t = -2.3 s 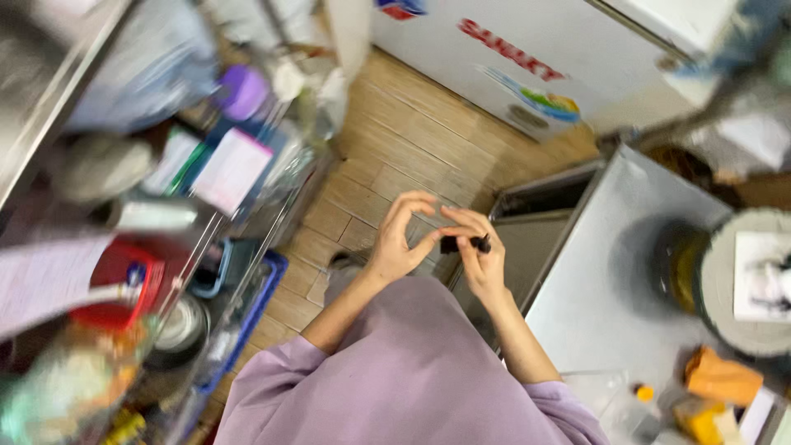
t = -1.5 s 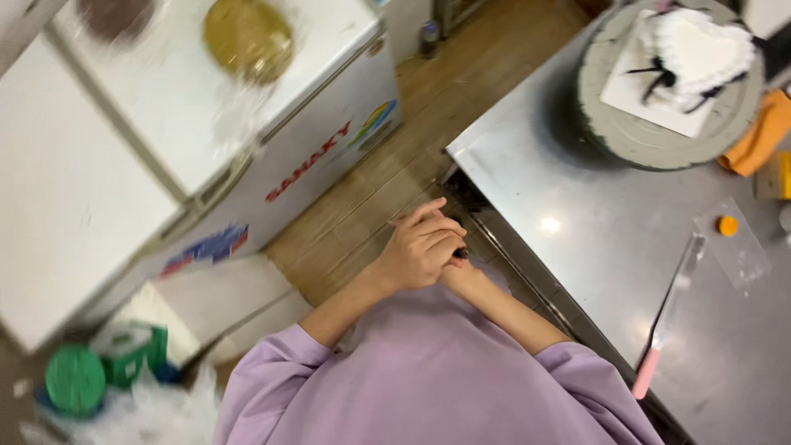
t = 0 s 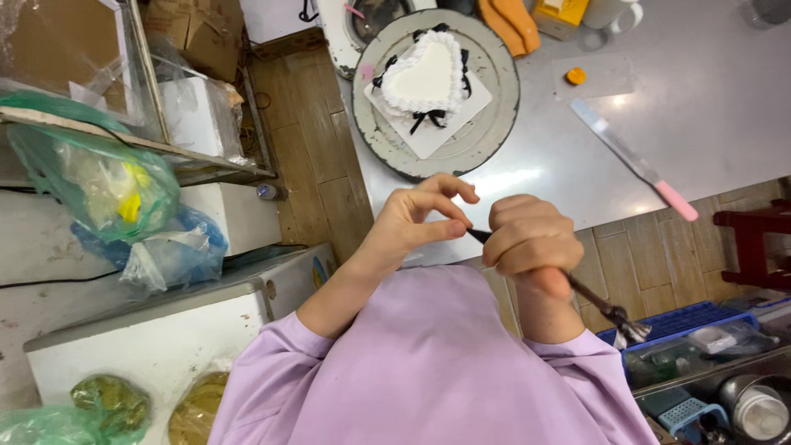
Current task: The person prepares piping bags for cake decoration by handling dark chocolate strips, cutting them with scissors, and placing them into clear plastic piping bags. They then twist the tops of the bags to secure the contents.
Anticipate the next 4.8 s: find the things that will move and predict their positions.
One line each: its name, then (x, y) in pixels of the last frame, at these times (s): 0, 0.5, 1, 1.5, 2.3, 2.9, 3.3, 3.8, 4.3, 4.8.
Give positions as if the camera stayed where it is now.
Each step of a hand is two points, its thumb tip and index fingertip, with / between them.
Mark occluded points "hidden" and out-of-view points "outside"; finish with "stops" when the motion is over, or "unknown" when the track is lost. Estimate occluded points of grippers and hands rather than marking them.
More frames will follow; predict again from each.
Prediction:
small dark piping bag with short knotted end: (538, 262) (577, 267) (571, 261) (553, 234) (579, 218) (575, 208) (606, 203) (565, 195) (513, 232) (465, 242)
left hand: (462, 232)/(464, 229) (507, 222)/(504, 224) (559, 249)/(558, 223) (571, 262)/(551, 200) (540, 231)/(545, 241) (595, 263)/(580, 196) (562, 232)/(557, 216) (539, 230)/(524, 215) (486, 272)/(484, 255) (429, 274)/(437, 267)
right hand: (564, 289)/(503, 267) (609, 295)/(556, 257) (581, 276)/(532, 230) (606, 233)/(527, 241) (650, 192)/(591, 240) (628, 157)/(594, 193) (701, 158)/(632, 202) (625, 127)/(594, 183) (563, 175)/(536, 225) (490, 210)/(461, 253)

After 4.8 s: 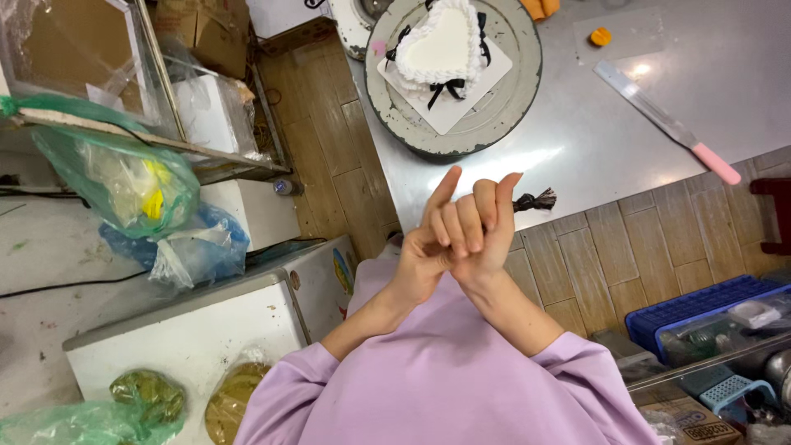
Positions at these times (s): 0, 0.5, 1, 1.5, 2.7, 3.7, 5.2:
small dark piping bag with short knotted end: (494, 216) (543, 188) (554, 161) (576, 154) (674, 48) stops
dark piping bag with long clear plastic top: hidden hidden hidden outside (604, 146) (549, 149) (488, 196)
left hand: (460, 249)/(467, 242) (557, 209)/(549, 175) (590, 134)/(584, 129) (601, 99)/(590, 131) (627, 165)/(643, 98) (451, 224)/(433, 216) (426, 201)/(420, 209)
right hand: (522, 178)/(493, 225) (589, 126)/(557, 163) outside outside (603, 158)/(636, 103) (603, 79)/(566, 147) (550, 150)/(503, 183)

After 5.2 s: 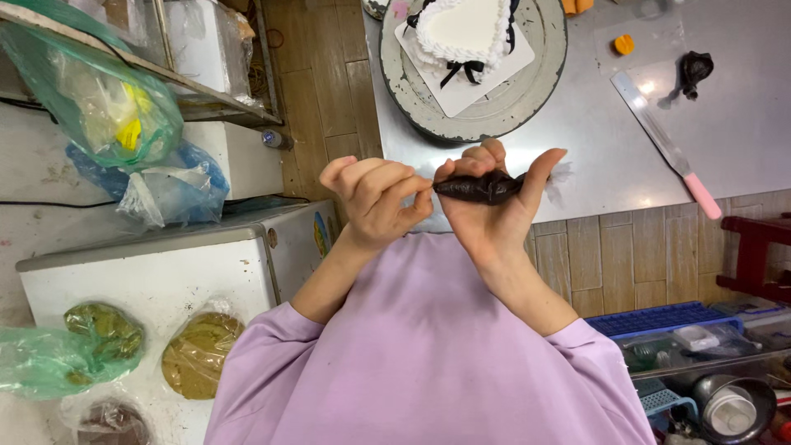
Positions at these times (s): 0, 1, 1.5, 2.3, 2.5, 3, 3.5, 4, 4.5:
dark piping bag with long clear plastic top: (488, 188) (630, 209) (527, 152) (527, 152) (527, 152) hidden hidden hidden hidden
yellow tissue pack: outside outside outside outside outside (597, 63) (600, 138) (589, 154) (623, 145)
left hand: (425, 182)/(417, 189) (499, 237)/(461, 182) (486, 184)/(453, 134) (601, 148)/(606, 118) (645, 155)/(653, 131) (617, 142)/(641, 95) (621, 181)/(624, 158) (582, 163)/(587, 164) (606, 156)/(614, 143)
right hand: (560, 152)/(507, 178) (728, 215)/(636, 241) (549, 142)/(569, 119) (620, 16)/outside outside (674, 91)/(669, 93) (670, 158)/(674, 161) (657, 174)/(661, 175) (677, 176)/(688, 174)

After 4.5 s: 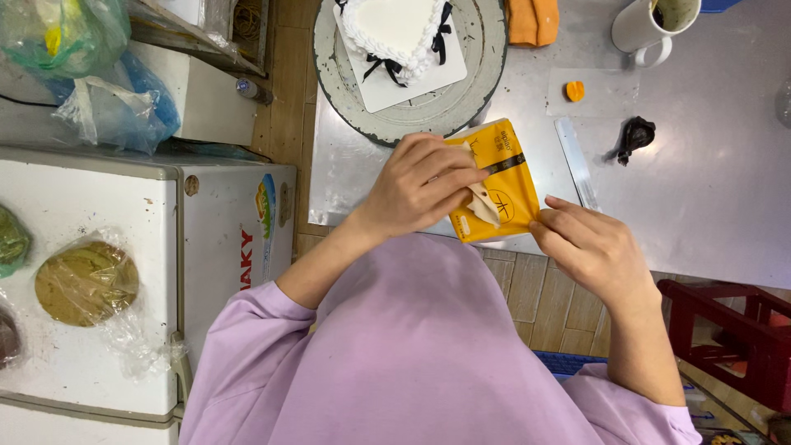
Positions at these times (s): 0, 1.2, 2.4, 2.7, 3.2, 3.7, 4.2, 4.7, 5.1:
small dark piping bag with short knotted end: (635, 135) (635, 135) (635, 135) (635, 135) (616, 127) (456, 168) (346, 231) (271, 231) (175, 258)
dark piping bag with long clear plastic top: hidden (462, 175) (457, 185) (466, 171) (446, 185) (376, 192) (283, 211) (275, 201) (305, 185)
yellow tissue pack: (492, 182) (588, 1) (606, 2) stops
left hand: (471, 188)/(478, 177) (450, 188)/(469, 156) (436, 217)/(444, 194) (460, 212)/(478, 178) (420, 194)/(442, 169) (351, 237)/(352, 220) (220, 264)/(243, 260) (217, 254)/(230, 247) (265, 240)/(243, 217)
right hand: (538, 228)/(544, 228) (575, 59)/(600, 37) (445, 184)/(450, 156) (578, 161)/(578, 150) (610, 129)/(622, 128) (465, 192)/(465, 155) (378, 178)/(367, 173) (314, 154)/(288, 139) (205, 192)/(193, 202)

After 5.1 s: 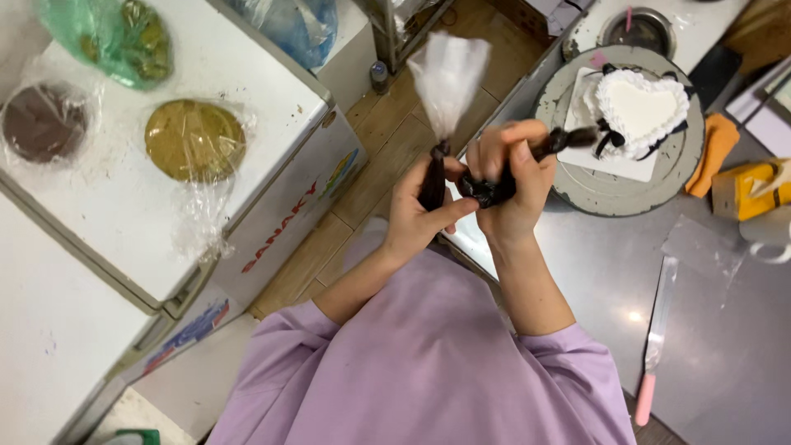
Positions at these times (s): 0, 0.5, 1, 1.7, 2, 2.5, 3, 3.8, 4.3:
small dark piping bag with short knotted end: (509, 179) (518, 137) (495, 133) (524, 143) (524, 142) (530, 153) (496, 196) (515, 203) (515, 203)
dark piping bag with long clear plastic top: (434, 180) (387, 167) (383, 154) (422, 150) (422, 159) (430, 143) (413, 133) (596, 164) (608, 178)
left hand: (471, 206)/(459, 177) (435, 175)/(432, 167) (446, 177)/(434, 154) (469, 167)/(459, 153) (463, 172)/(447, 154) (457, 155)/(456, 159) (415, 128)/(425, 103) (515, 194)/(512, 163) (519, 189)/(513, 186)
right hand: (524, 143)/(498, 143) (566, 88)/(526, 135) (554, 72)/(515, 108) (615, 103)/(559, 128) (612, 98)/(557, 128) (607, 111)/(556, 140) (487, 204)/(500, 182) (699, 147)/(638, 180) (727, 222)/(636, 227)

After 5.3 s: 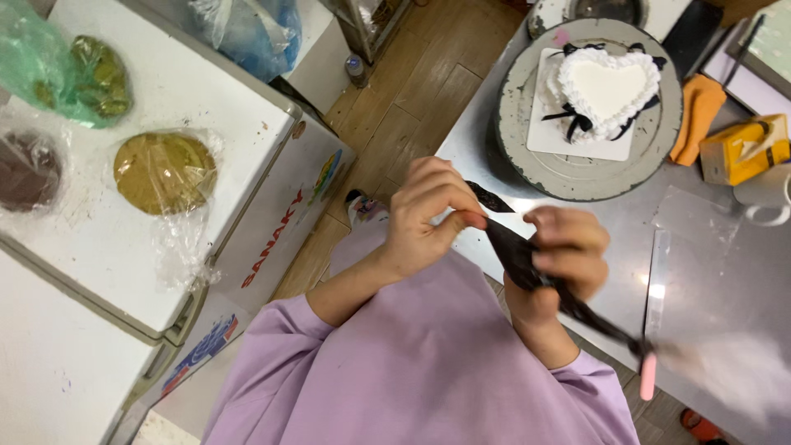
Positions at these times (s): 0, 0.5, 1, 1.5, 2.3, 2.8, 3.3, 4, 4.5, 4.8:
small dark piping bag with short knotted end: (488, 198) (488, 198) (488, 198) (482, 199) (467, 221) (492, 226) (488, 233) (462, 210) (487, 214) (487, 214)
dark piping bag with long clear plastic top: (531, 266) (500, 261) (510, 263) (548, 230) stops
left hand: (489, 222)/(475, 212) (459, 232)/(461, 224) (445, 224)/(446, 189) (467, 200)/(487, 189) (463, 201)/(466, 185) (491, 193)/(482, 194) (481, 218)/(488, 158) (398, 249)/(371, 181) (342, 270)/(307, 231) (355, 310)/(314, 293)
right hand: (545, 305)/(544, 262) (502, 263)/(491, 239) (528, 257)/(510, 251) (493, 249)/(484, 240) (475, 227)/(460, 209) (464, 233)/(479, 208) (465, 237)/(477, 215) (458, 220)/(468, 203) (403, 228)/(404, 205) (385, 292)/(369, 278)

